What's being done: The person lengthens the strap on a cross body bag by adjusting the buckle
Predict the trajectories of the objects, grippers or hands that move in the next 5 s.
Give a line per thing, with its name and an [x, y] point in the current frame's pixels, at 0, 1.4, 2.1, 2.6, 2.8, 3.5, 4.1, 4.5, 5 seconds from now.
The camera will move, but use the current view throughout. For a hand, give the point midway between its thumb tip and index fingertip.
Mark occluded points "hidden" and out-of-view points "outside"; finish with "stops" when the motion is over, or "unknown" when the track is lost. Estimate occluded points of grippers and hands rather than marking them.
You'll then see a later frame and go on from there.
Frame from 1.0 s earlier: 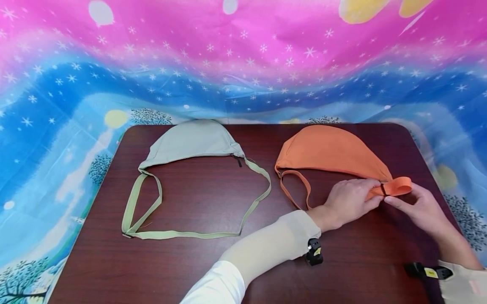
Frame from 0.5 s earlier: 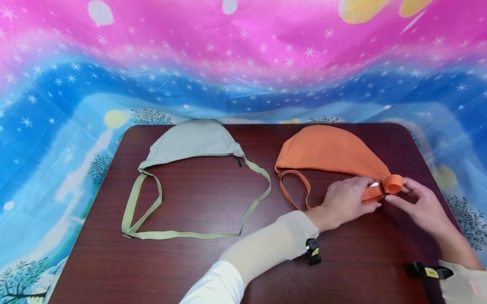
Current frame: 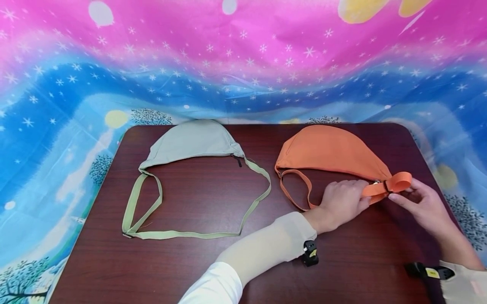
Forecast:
left hand: [370, 195] [384, 191] [385, 192] [386, 193] [386, 193] [382, 191] [369, 188] [364, 189] [357, 186]
right hand: [394, 189] [396, 185] [393, 193] [394, 193] [395, 194] [412, 187] [419, 183] stops

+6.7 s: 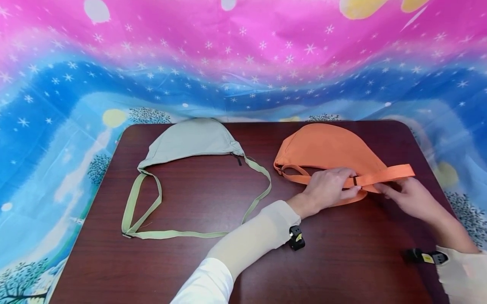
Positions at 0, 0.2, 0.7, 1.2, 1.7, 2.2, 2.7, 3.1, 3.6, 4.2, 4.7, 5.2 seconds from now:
left hand: [360, 183] [359, 180] [354, 176] [347, 173] [342, 171] [341, 170] [343, 171] [344, 172] [351, 174] [353, 175] [355, 177] [345, 176]
right hand: [380, 184] [386, 185] [399, 186] [412, 189] [423, 188] [427, 190] [428, 190] [413, 179] [369, 177] [359, 177] [359, 178] [364, 174]

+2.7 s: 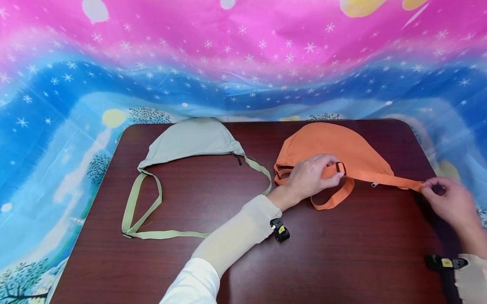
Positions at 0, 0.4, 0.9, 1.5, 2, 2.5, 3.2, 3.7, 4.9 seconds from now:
left hand: [343, 170] [345, 172] [351, 174] [354, 175] [356, 176] [346, 175] [344, 175] [348, 175] [338, 177]
right hand: [429, 189] [414, 178] [370, 176] [359, 176] [360, 178] [365, 174] [365, 172] [360, 176] [347, 177]

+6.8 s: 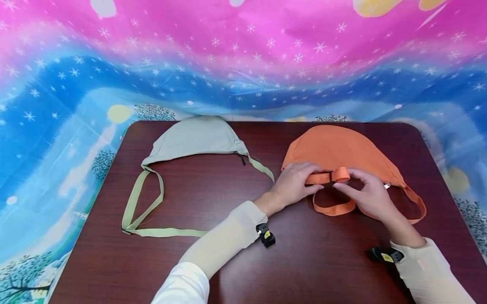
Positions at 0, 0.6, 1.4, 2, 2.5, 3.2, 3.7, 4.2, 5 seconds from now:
left hand: [327, 179] [328, 178] [320, 176] [312, 175] [316, 175] [317, 178] [316, 176] [318, 176] [322, 178]
right hand: [339, 179] [333, 180] [332, 180] [332, 179] [331, 178] [330, 179] [331, 178] [327, 179] [325, 182]

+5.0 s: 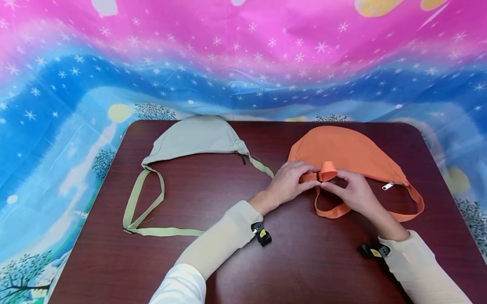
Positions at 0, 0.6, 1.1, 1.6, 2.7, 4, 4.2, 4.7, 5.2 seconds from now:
right hand: [325, 182] [332, 191] [335, 194] [342, 192] [356, 189] [385, 199] [383, 200] [362, 194] [341, 197]

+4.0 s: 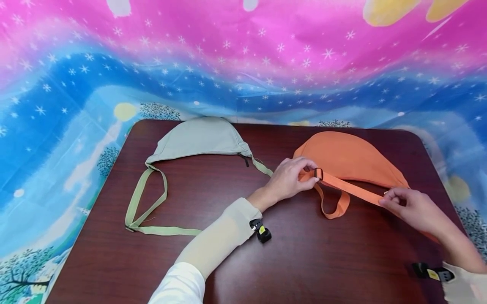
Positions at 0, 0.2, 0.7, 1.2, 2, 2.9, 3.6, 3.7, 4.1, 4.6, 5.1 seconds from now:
left hand: [320, 175] [322, 178] [325, 183] [326, 190] [304, 167] [301, 166] [297, 157] [296, 156] [295, 155] [294, 156] [292, 153]
right hand: [387, 204] [384, 205] [365, 198] [344, 201] [331, 215] [324, 223] [335, 267] [340, 268] [349, 275] [341, 249] [358, 268]

